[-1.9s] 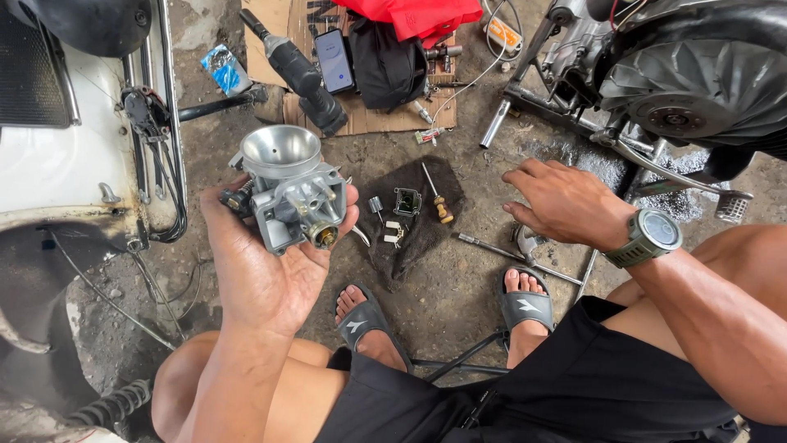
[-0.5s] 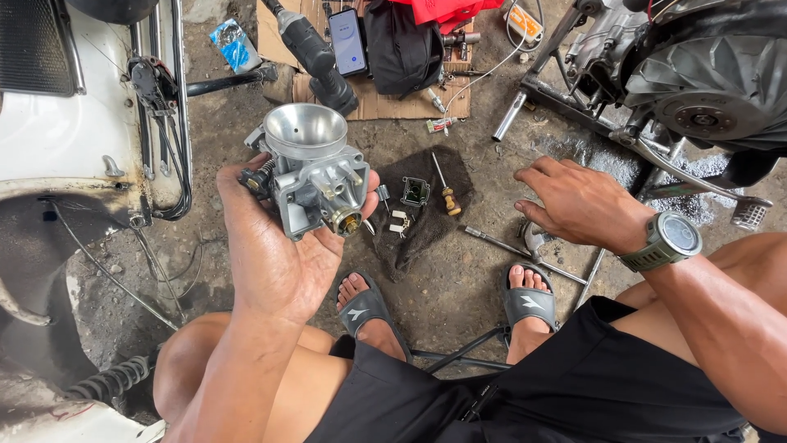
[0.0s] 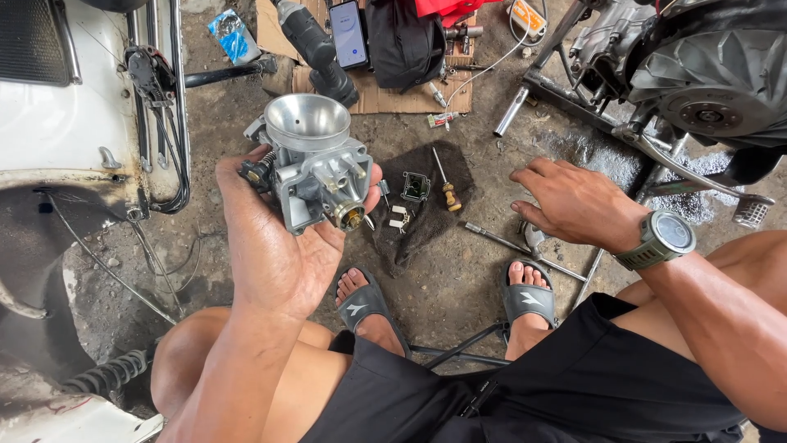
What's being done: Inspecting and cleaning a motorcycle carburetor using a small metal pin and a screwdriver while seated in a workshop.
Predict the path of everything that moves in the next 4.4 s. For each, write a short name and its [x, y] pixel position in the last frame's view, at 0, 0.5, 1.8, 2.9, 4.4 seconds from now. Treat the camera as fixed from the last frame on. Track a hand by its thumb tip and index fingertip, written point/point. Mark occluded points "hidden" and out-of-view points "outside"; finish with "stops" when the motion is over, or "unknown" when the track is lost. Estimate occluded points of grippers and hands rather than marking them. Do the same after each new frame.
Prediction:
silver carburetor: [312, 162] [318, 157] [297, 179] [372, 190] [398, 178]
left hand: [263, 156]/[332, 134] [260, 148]/[347, 124] [251, 166]/[311, 146] [325, 181]/[369, 173] [359, 156]/[431, 141]
right hand: [513, 208]/[516, 176] [457, 249]/[452, 242] [443, 268]/[441, 246] [453, 281]/[445, 249] [447, 241]/[450, 134]

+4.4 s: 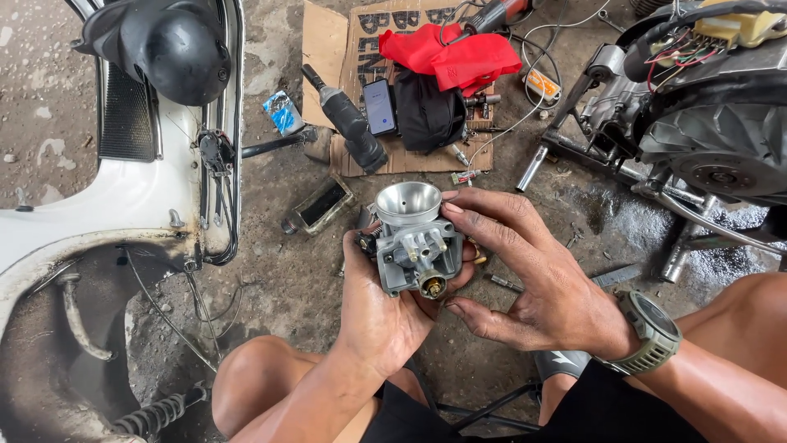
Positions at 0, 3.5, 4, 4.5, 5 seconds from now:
silver carburetor: [413, 241] hidden [417, 212] [407, 241] [353, 284]
right hand: [453, 301]/[450, 211] [552, 271]/[566, 228] [546, 261]/[551, 218] [535, 265]/[539, 224] [502, 280]/[504, 246]

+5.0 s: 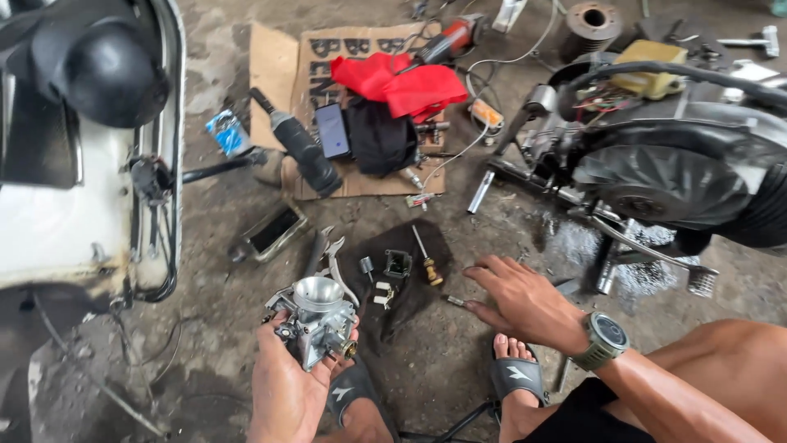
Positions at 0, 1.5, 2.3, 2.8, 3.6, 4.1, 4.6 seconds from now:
silver carburetor: [317, 321] [333, 291] [291, 314] [302, 312] hidden hidden [287, 286]
left hand: [284, 317]/[331, 305] [288, 287]/[350, 269] [254, 311]/[299, 287] [263, 305]/[317, 287] unknown
right hand: [466, 307]/[465, 272] [480, 235]/[466, 208] [434, 328]/[431, 299] [411, 203]/[420, 186] [345, 155]/[354, 135] [347, 178]/[355, 152] [371, 145]/[371, 126]

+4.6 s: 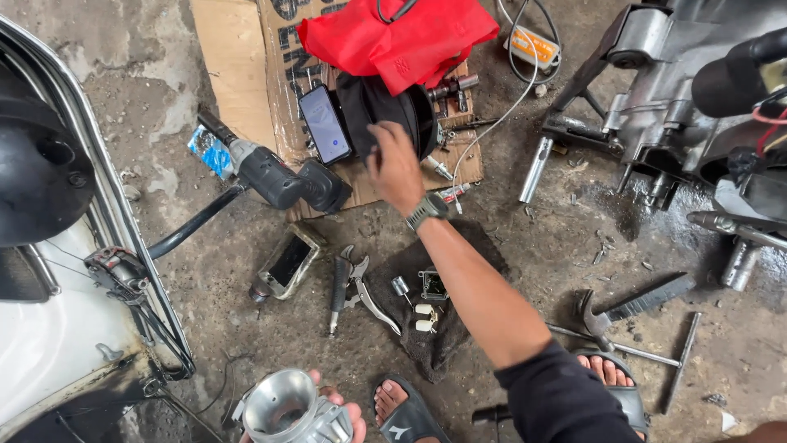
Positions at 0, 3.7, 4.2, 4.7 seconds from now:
silver carburetor: [293, 413] [342, 401] hidden hidden
black zippered pouch: [386, 118] [376, 119] [366, 114] [365, 132]
left hand: [270, 428]/[324, 376] [290, 398]/[352, 364] unknown
right hand: [373, 151]/[367, 126] [360, 177]/[357, 150] [357, 188]/[359, 159] [354, 202]/[355, 176]

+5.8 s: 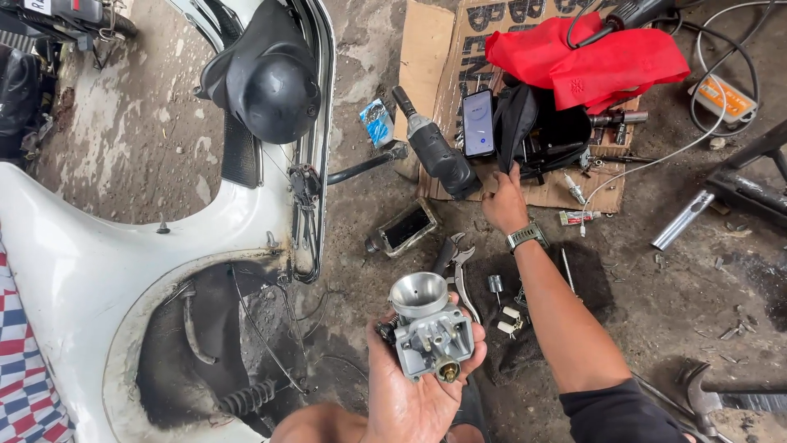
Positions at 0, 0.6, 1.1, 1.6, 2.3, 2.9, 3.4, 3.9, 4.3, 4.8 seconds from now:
silver carburetor: [428, 326] [440, 352] [501, 378] [431, 322] [443, 322] [443, 327] [441, 320] [442, 328] [447, 330] [423, 322]
left hand: [385, 310]/[453, 297] [402, 333]/[478, 320] [440, 349]/[457, 348] [384, 307]/[455, 292] [398, 308]/[468, 289] [388, 314]/[475, 296] [385, 317]/[464, 296] [398, 317]/[458, 298] [401, 318]/[463, 299] [383, 314]/[443, 286]

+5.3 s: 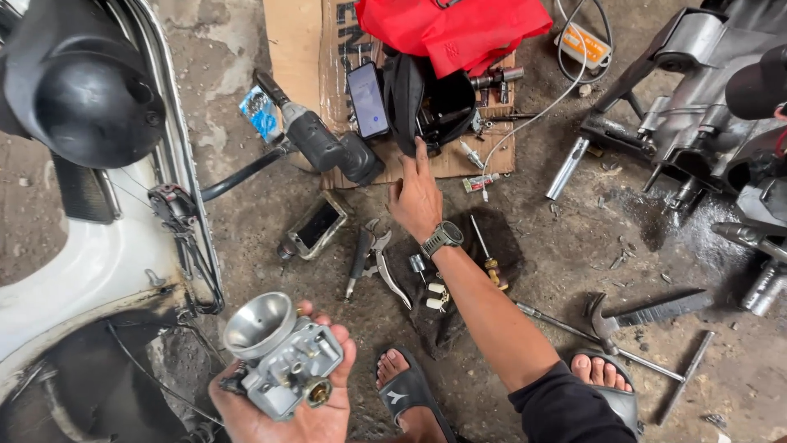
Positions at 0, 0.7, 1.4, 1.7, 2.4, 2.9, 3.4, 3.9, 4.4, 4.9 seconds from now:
silver carburetor: [282, 354] [238, 423] outside outside outside outside outside outside outside outside
thin metal pin: hidden hidden hidden [405, 266] hidden hidden outside outside outside outside
left hand: [237, 355]/[303, 308] [188, 431]/[265, 366] outside/[188, 442] outside outside outside outside outside outside outside
right hand: [399, 183]/[400, 158] [452, 250]/[442, 239] [412, 276]/[402, 247] [407, 279]/[397, 252] [403, 291]/[400, 276] [406, 288]/[411, 284] outside outside outside outside

